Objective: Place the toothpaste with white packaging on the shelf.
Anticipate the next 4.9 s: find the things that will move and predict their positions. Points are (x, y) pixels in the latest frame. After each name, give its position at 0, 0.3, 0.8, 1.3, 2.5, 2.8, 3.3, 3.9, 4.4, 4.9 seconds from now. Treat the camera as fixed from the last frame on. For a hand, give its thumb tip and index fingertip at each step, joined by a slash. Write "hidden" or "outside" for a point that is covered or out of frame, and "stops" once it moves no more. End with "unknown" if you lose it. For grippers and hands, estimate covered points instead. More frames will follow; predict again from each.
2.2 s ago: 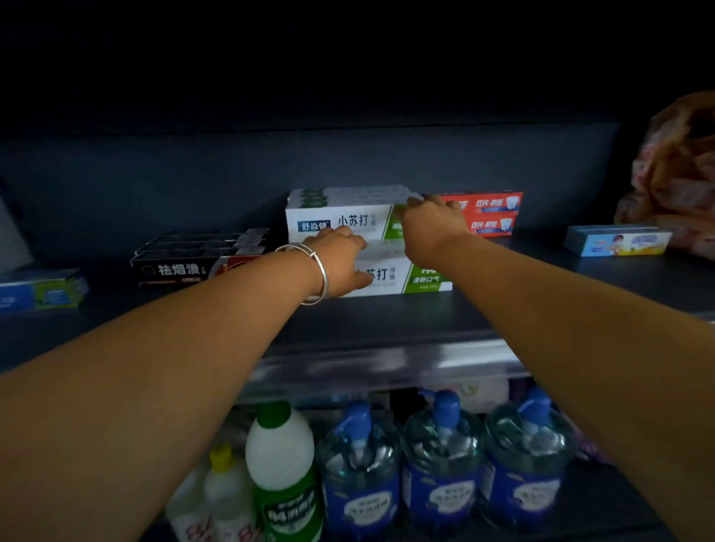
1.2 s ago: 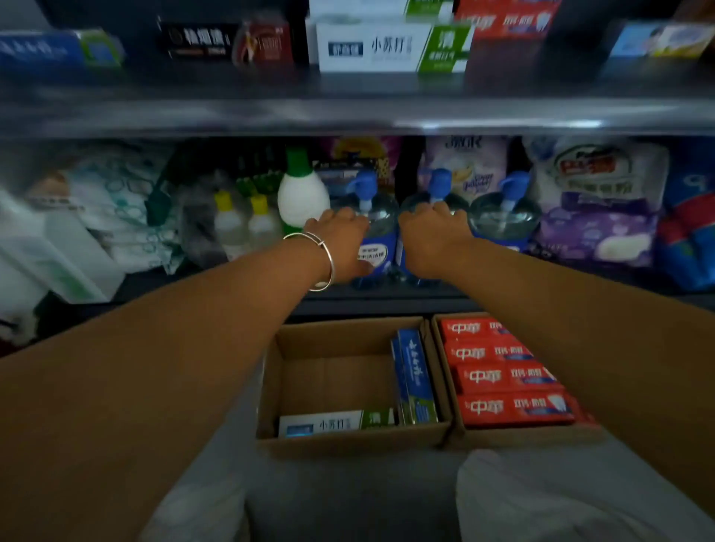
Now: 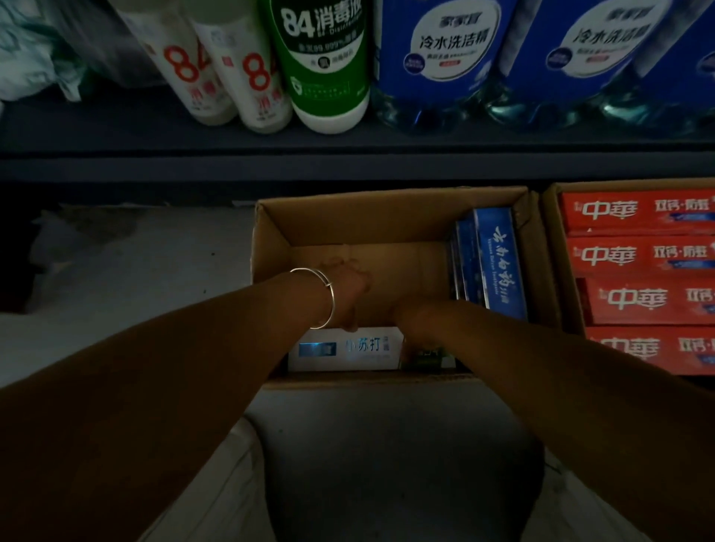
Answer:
white and green toothpaste box: (369, 349) (368, 348) (373, 344) (376, 306) hidden hidden hidden hidden hidden hidden
left hand: (359, 322)/(369, 280) (356, 326)/(364, 284) (344, 337)/(357, 294) (323, 317)/(346, 265) unknown
right hand: (402, 357)/(396, 334) (401, 357)/(396, 334) (403, 350)/(397, 325) (424, 314)/(403, 270) unknown

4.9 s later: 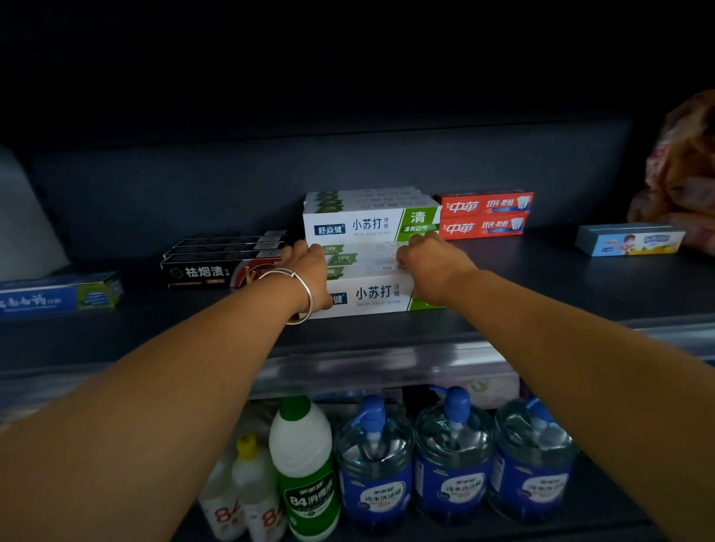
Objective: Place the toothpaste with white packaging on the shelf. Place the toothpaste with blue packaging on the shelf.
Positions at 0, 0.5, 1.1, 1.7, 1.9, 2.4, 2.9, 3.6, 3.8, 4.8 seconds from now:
white and green toothpaste box: (375, 293) (378, 290) (379, 275) stops
left hand: (333, 301)/(319, 256) (338, 298)/(328, 251) (372, 415)/(371, 350) (400, 538)/(392, 468) outside/(400, 529) outside outside outside outside outside
right hand: (414, 279)/(401, 254) (418, 283)/(398, 257) (441, 400)/(417, 356) (450, 529)/(427, 476) outside/(431, 524) outside outside outside outside outside

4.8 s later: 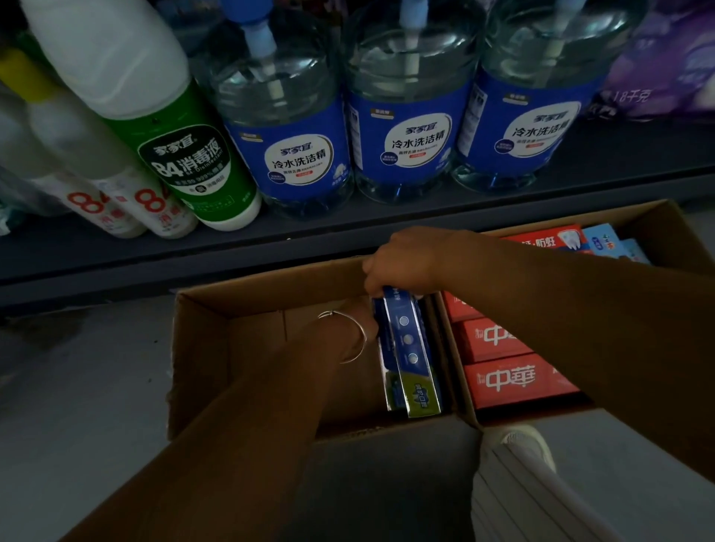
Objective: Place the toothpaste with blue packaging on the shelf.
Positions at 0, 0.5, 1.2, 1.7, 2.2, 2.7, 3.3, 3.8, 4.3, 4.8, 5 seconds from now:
blue and green toothpaste box: (388, 352) (388, 353) (350, 349) (160, 341) hidden hidden hidden hidden hidden hidden hidden
blue and green toothpaste box: (409, 346) (412, 346) (383, 341) (262, 311) hidden hidden hidden hidden hidden hidden hidden
left hand: (365, 310)/(360, 310) (378, 330)/(383, 333) (362, 327)/(357, 319) (242, 291)/(246, 255) outside unknown
right hand: (386, 289)/(382, 291) (389, 290)/(384, 289) (404, 282)/(359, 276) (313, 248)/(267, 207) (9, 90)/(36, 37) unknown

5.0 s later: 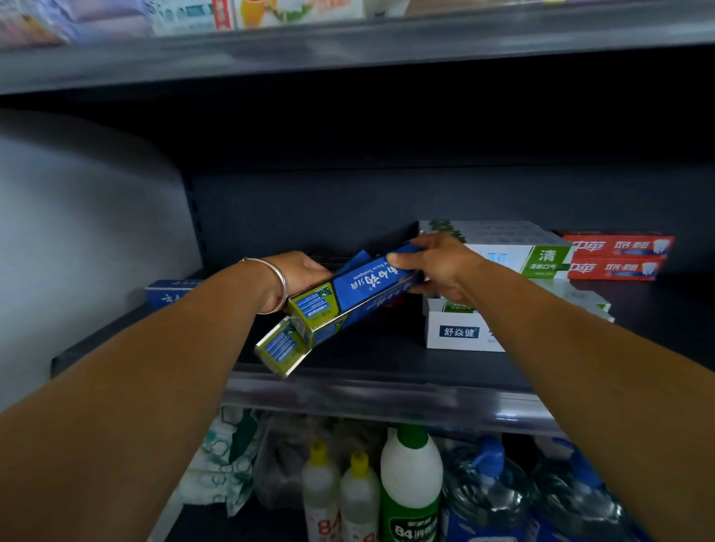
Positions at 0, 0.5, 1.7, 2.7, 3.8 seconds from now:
blue and green toothpaste box: (299, 329) (296, 300) (266, 288) (230, 287) (211, 280)
blue and green toothpaste box: (357, 291) (353, 286) (316, 300) (260, 314) (247, 312)
left hand: (340, 280)/(336, 295) (330, 275)/(320, 266) (279, 280)/(277, 250) (212, 286)/(224, 263) (204, 276)/(218, 250)
right hand: (385, 256)/(395, 251) (389, 251)/(394, 236) (345, 272)/(361, 250) (292, 295)/(307, 279) (278, 307)/(282, 282)

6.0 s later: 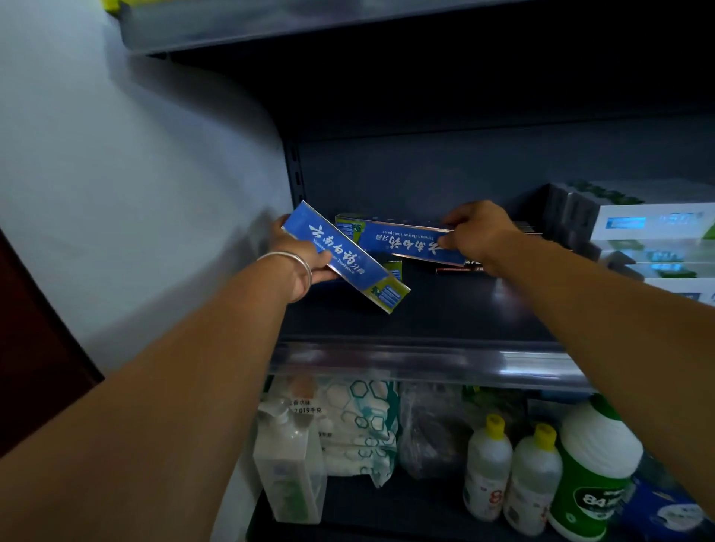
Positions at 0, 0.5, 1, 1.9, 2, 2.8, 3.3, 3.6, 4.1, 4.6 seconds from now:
blue and green toothpaste box: (346, 256) (352, 279) (352, 286) (345, 283) stops
blue and green toothpaste box: (402, 240) (380, 243) (374, 248) (369, 248) (372, 246) (344, 187) (344, 213) (347, 225) (344, 241) (342, 257)
left hand: (328, 260)/(304, 223) (333, 281)/(304, 263) (324, 288)/(296, 268) (338, 250)/(333, 201) (351, 245)/(357, 203) (351, 217)/(338, 194) (349, 234)/(341, 218) (328, 232)/(299, 193) (310, 248)/(299, 227) (286, 259)/(282, 256)
right hand: (440, 236)/(444, 224) (415, 242)/(419, 222) (409, 247)/(411, 228) (403, 242)/(404, 213) (404, 239)/(403, 209) (372, 243)/(391, 201) (390, 245)/(391, 218) (398, 247)/(398, 227) (405, 255)/(398, 226) (396, 258)/(393, 227)

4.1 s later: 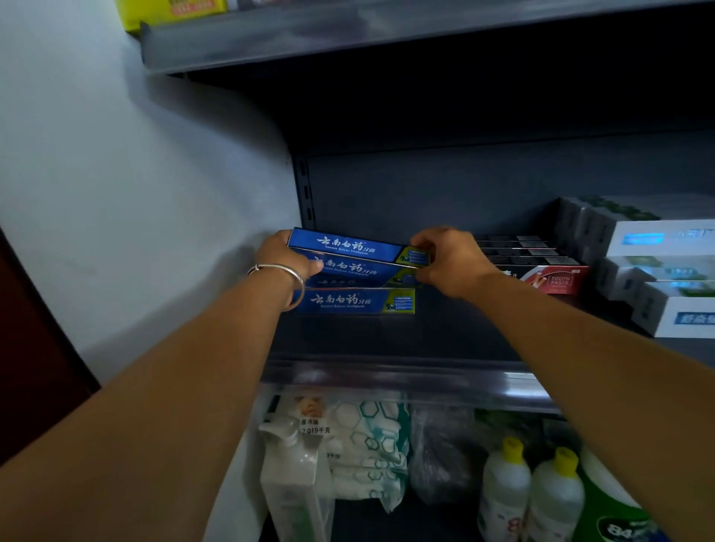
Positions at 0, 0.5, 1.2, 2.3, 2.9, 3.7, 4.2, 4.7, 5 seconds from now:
blue and green toothpaste box: (355, 300) (355, 300) (355, 300) (356, 283) (355, 273) (357, 254) (357, 247) stops
blue and green toothpaste box: (356, 257) (354, 273) (355, 296) (355, 308) (354, 298) (355, 272) (356, 264) stops
blue and green toothpaste box: hidden hidden hidden (353, 272) (354, 262) (356, 243) stops
left hand: (321, 264)/(310, 242) (297, 275)/(292, 272) (293, 293)/(302, 267) (292, 301)/(297, 290) (294, 285)/(291, 277) (307, 274)/(312, 272) (318, 276)/(315, 271) (319, 278)/(321, 272) (321, 278)/(321, 272)
right hand: (419, 271)/(411, 242) (410, 274)/(406, 243) (408, 290)/(403, 263) (405, 301)/(402, 286) (411, 292)/(407, 284) (411, 264)/(400, 247) (406, 266)/(401, 257) (407, 269)/(406, 264) (411, 266)/(409, 248)

